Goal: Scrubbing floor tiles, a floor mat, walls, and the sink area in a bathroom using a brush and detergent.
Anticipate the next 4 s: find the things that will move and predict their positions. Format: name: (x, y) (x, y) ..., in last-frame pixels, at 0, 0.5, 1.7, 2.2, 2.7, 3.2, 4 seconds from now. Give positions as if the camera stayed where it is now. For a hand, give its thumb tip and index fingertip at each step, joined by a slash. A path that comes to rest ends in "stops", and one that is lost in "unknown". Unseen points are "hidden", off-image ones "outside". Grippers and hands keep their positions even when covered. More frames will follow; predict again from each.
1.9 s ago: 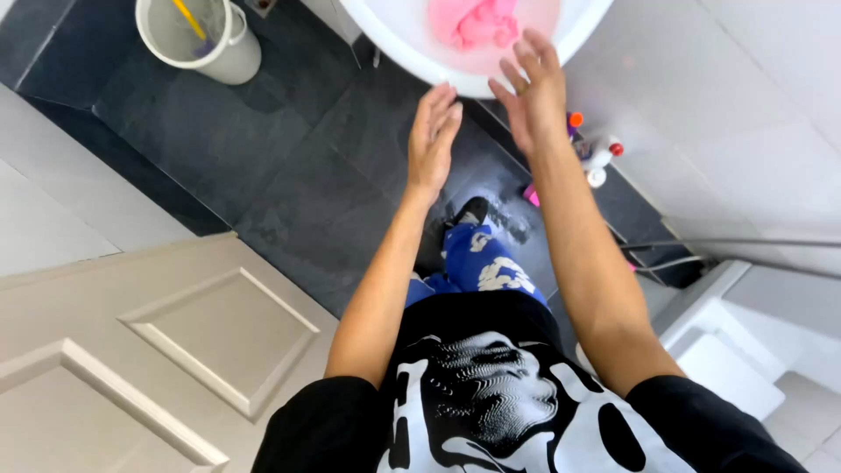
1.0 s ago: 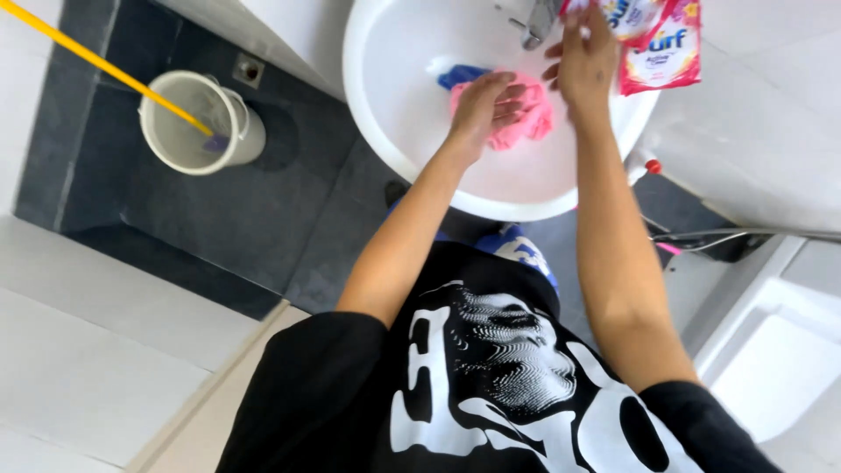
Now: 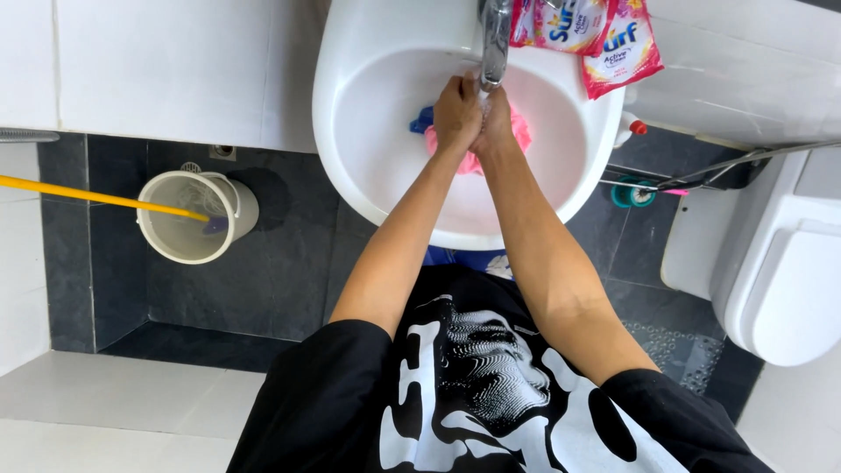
grey scrub brush: hidden hidden hidden (401, 63) (425, 98) (415, 132) (377, 285)
left hand: (471, 71)/(473, 86) (449, 31)/outside unknown
right hand: (484, 75)/(469, 79) (479, 74)/(474, 93) (486, 79)/(478, 89) (520, 64)/(503, 76) (505, 43)/(510, 46) (434, 181)/(434, 163) (439, 311)/(435, 288)

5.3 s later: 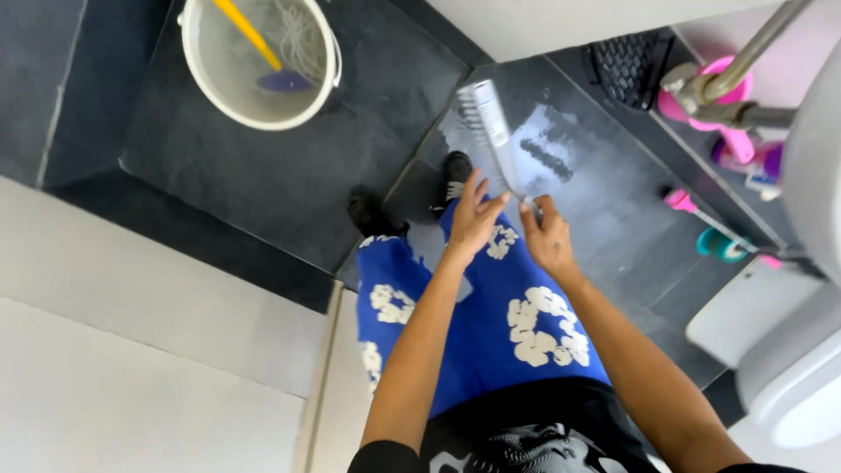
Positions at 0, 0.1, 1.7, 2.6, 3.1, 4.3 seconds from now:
grey scrub brush: (494, 134) (510, 134) (575, 81) (567, 21) (538, 45) (540, 174)
grey pole with white ends: hidden hidden (533, 89) (531, 81) (535, 81) (524, 154)
right hand: (522, 207)/(529, 210) (527, 204)/(530, 195) (550, 130)/(558, 114) (554, 56)/(558, 44) (528, 79)/(533, 65) (550, 210)/(550, 196)

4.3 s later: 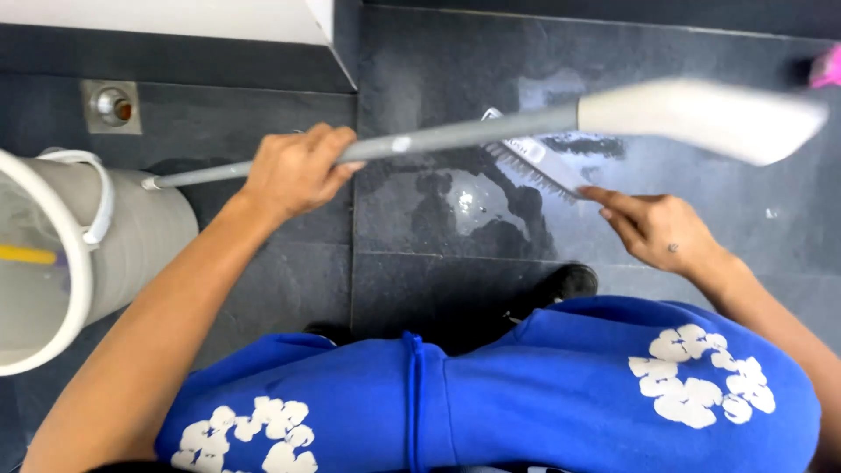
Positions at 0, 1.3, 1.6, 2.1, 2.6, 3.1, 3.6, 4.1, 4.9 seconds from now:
grey scrub brush: (539, 160) (550, 163) (680, 170) (646, 100) (629, 144) (605, 123) (606, 84) outside (810, 106)
grey pole with white ends: (440, 138) (500, 95) stops
black plastic corner rack: hidden hidden (487, 114) (578, 178) stops
pink water dipper: hidden hidden hidden hidden hidden (469, 159) (492, 139) stops
purple bottle with orange cap: outside outside outside outside outside outside outside outside (749, 69)
left hand: (373, 158)/(360, 132) (549, 23)/(554, 21) (482, 198)/(502, 190) (623, 96)/(611, 89) unknown
right hand: (606, 215)/(586, 187) (596, 234)/(587, 212) (689, 252)/(685, 228) (660, 191)/(666, 161) (650, 230)/(650, 204) (628, 208)/(630, 182) (618, 184)/(628, 160) (786, 148)/(820, 129) (721, 193)/(745, 186)

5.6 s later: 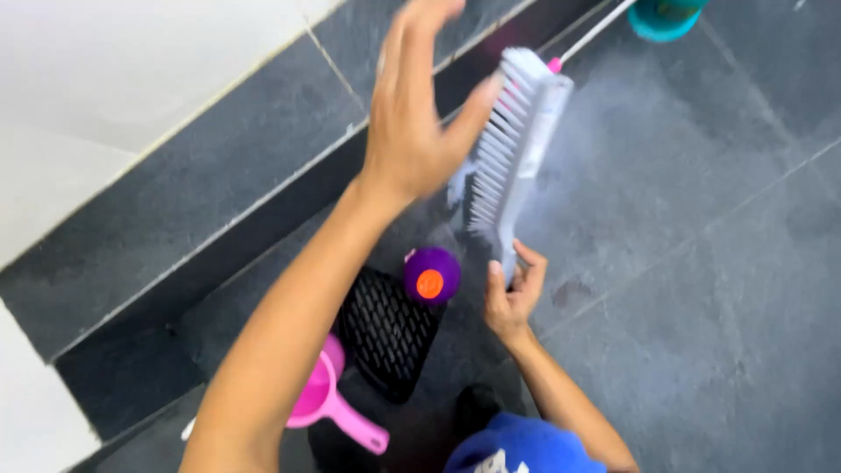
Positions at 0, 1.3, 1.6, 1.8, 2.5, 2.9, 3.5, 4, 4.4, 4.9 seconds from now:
grey scrub brush: (518, 155) hidden hidden (433, 26) (267, 280) (103, 280) (72, 278) (80, 233) (63, 240) (95, 227)
white cleaner bottle with red cap: hidden (363, 264) (381, 260) (378, 257) (366, 294) (323, 336) stops
left hand: (491, 86)/(437, 5) (360, 259)/(349, 229) (379, 256)/(374, 224) (376, 258)/(372, 224) (372, 303)/(342, 247) (308, 367)/(272, 324) (196, 432)/(169, 411) (147, 363)/(99, 346) (168, 333)/(110, 300) (157, 341)/(97, 301)
right hand: (495, 265)/(518, 245) (558, 78)/(570, 57) unknown

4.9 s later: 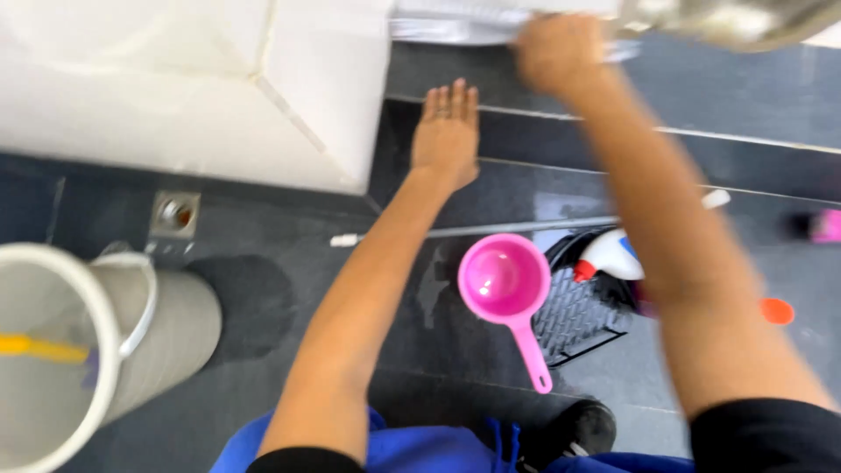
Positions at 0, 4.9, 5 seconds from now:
grey scrub brush: (473, 26) hidden (800, 62)
left hand: (466, 153)/(471, 83) (766, 146)/(812, 93) (825, 157)/outside

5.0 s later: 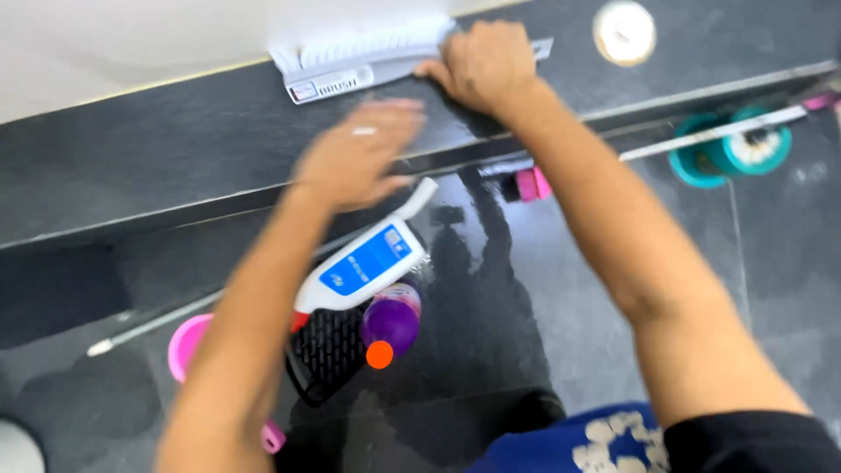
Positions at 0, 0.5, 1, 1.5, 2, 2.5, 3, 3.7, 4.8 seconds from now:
grey scrub brush: (384, 66) (433, 60) (468, 49) (478, 35) (408, 46) (360, 44) (245, 77) hidden (8, 120)
left hand: (409, 180)/(412, 114) (528, 140)/(534, 78) (526, 143)/(534, 76) (526, 142)/(536, 74) (524, 138)/(524, 81) (526, 127)/(527, 74) (527, 121)/(532, 61) (491, 124)/(488, 69) (263, 182)/(212, 129)
right hand: (429, 70)/(477, 65) (493, 55)/(534, 52) (515, 47)/(558, 41) (529, 46)/(578, 42) (452, 54)/(504, 44) (412, 56)/(465, 44) (300, 80)/(352, 61) (240, 69)/(288, 48) (40, 121)/(76, 94)

